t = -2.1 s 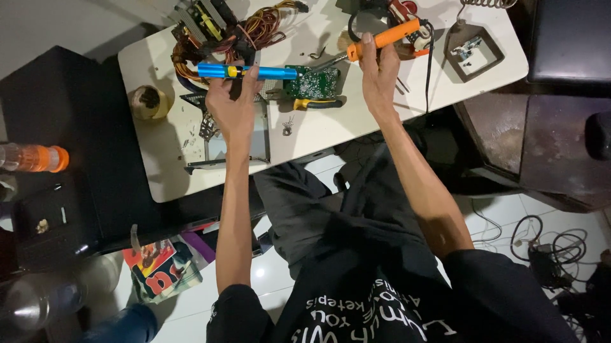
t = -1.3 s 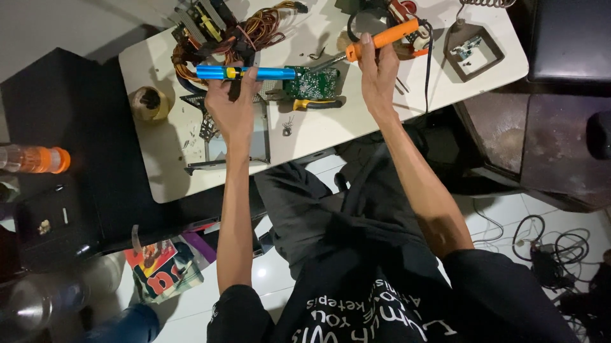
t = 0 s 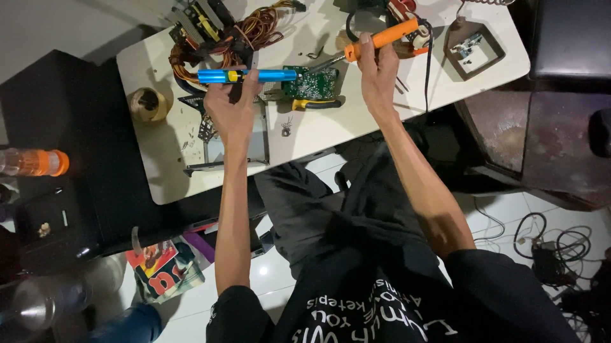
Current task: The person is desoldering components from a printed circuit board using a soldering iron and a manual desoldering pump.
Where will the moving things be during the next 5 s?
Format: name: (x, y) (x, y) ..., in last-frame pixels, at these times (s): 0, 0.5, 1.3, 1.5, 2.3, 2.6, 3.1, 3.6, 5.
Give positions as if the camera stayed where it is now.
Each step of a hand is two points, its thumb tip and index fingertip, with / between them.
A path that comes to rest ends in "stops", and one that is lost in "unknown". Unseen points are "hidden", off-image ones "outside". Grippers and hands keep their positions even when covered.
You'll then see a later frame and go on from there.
blue desoldering pump: (247, 76) (248, 72) (261, 151) (276, 152) (284, 128) (242, 71) (242, 43) (237, 42) (228, 54)
left hand: (255, 75)/(246, 70) (240, 70)/(239, 64) (201, 158)/(259, 167) (228, 144)/(271, 167) (262, 125)/(284, 112) (237, 64)/(234, 39) (233, 40)/(233, 20) (225, 40)/(226, 21) (228, 53)/(216, 41)
right hand: (364, 38)/(364, 55) (368, 40)/(365, 52) (379, 41)/(375, 35) (377, 42)/(373, 35) (374, 41)/(369, 38) (375, 39)/(366, 53) (375, 39)/(369, 47) (350, 48)/(356, 27) (366, 32)/(360, 25)

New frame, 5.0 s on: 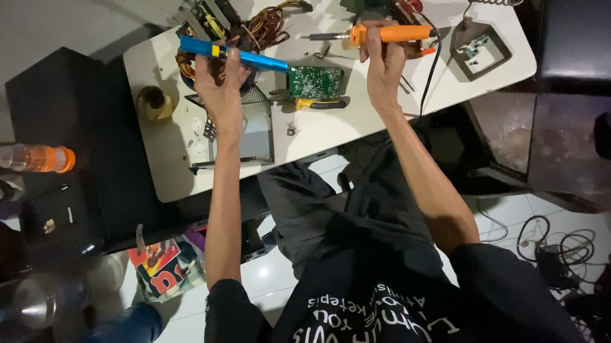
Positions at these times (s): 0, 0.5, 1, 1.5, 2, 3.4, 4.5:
orange soldering iron: (374, 34) (375, 44) (374, 44) (372, 44) stops
left hand: (235, 54)/(224, 42) (246, 57)/(230, 47) stops
right hand: (372, 34)/(366, 28) (372, 40)/(368, 45) (370, 39)/(365, 47) (368, 39)/(366, 52) stops

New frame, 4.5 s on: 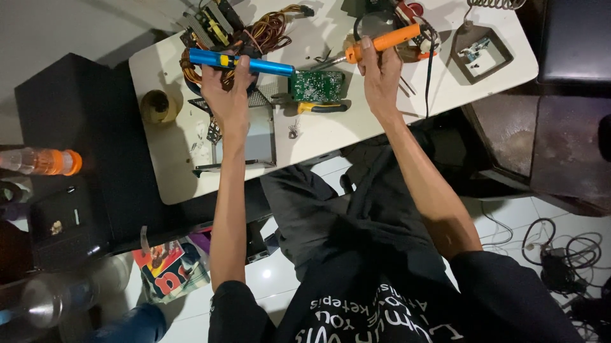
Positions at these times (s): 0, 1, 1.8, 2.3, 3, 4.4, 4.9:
blue desoldering pump: (242, 63) (246, 64) (241, 84) (245, 83) (249, 84) (255, 91) (256, 92)
left hand: (245, 60)/(231, 52) (253, 63)/(232, 49) (249, 86)/(231, 77) (253, 84)/(235, 77) (257, 82)/(248, 90) (268, 92)/(247, 89) (268, 93)/(249, 91)

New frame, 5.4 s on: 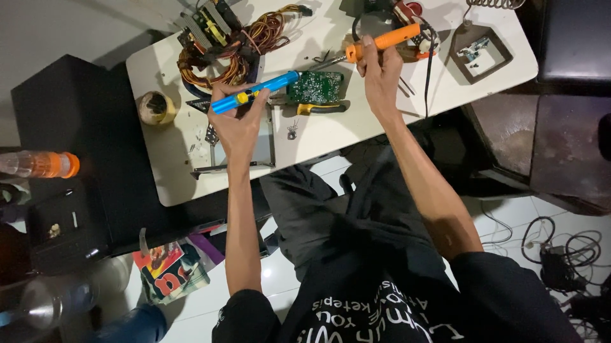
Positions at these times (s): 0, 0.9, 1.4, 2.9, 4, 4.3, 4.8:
blue desoldering pump: (255, 92) (211, 93) (231, 123) (253, 91) (256, 99) (259, 104) (244, 99)
orange soldering iron: (369, 46) (361, 51) (339, 67) (339, 65) (333, 119) (335, 124) (350, 137)
left hand: (267, 92)/(247, 94) (188, 92)/(182, 62) (161, 127)/(225, 142) (243, 85)/(240, 64) (242, 88)/(237, 73) (246, 93)/(242, 82) (231, 87)/(230, 71)
right hand: (367, 41)/(363, 52) (345, 60)/(346, 47) (324, 93)/(327, 73) (326, 89)/(327, 68) (312, 128)/(322, 129) (313, 132)/(321, 131) (329, 144)/(330, 129)

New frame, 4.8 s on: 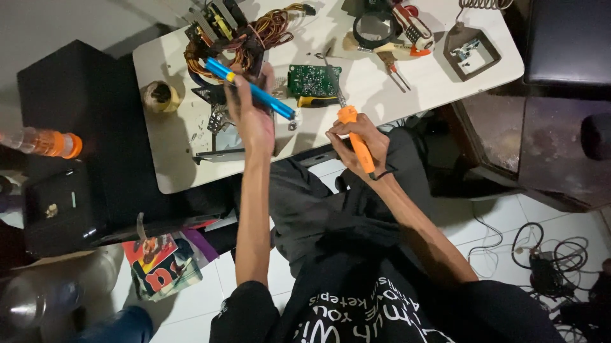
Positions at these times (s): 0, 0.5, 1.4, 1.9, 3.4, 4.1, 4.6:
blue desoldering pump: (250, 90) (238, 56) (230, 62) (274, 63) (277, 65) (240, 58) (238, 66)
orange soldering iron: (352, 129) (369, 86) (362, 51) (341, 57) (346, 76) (377, 64) (379, 64)
green circuit board: (314, 80) (314, 80) (314, 80) (316, 79) (316, 92) stops
left hand: (239, 77)/(238, 62) (232, 46)/(231, 33) (230, 62)/(212, 43) (294, 94)/(281, 73) (293, 89)/(280, 71) (240, 53)/(240, 32) (235, 68)/(234, 55)
right hand: (332, 136)/(333, 121) (355, 92)/(367, 63) (348, 59)/(352, 44) (327, 84)/(330, 61) (324, 100)/(333, 75) (375, 63)/(369, 52) (379, 60)/(366, 60)

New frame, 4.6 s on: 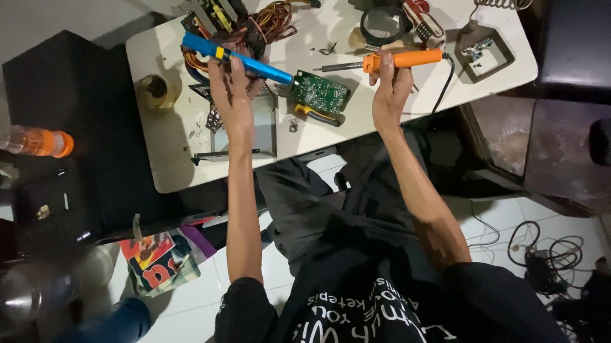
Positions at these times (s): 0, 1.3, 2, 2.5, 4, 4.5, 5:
blue desoldering pump: (238, 60) (250, 72) stops
left hand: (234, 63)/(233, 48) (251, 73)/(246, 64) stops
right hand: (387, 58)/(373, 56) (382, 56)/(377, 70) (380, 57)/(374, 66) (381, 58)/(375, 65) (381, 58)/(378, 67) (380, 57)/(374, 70) (385, 54)/(379, 65)

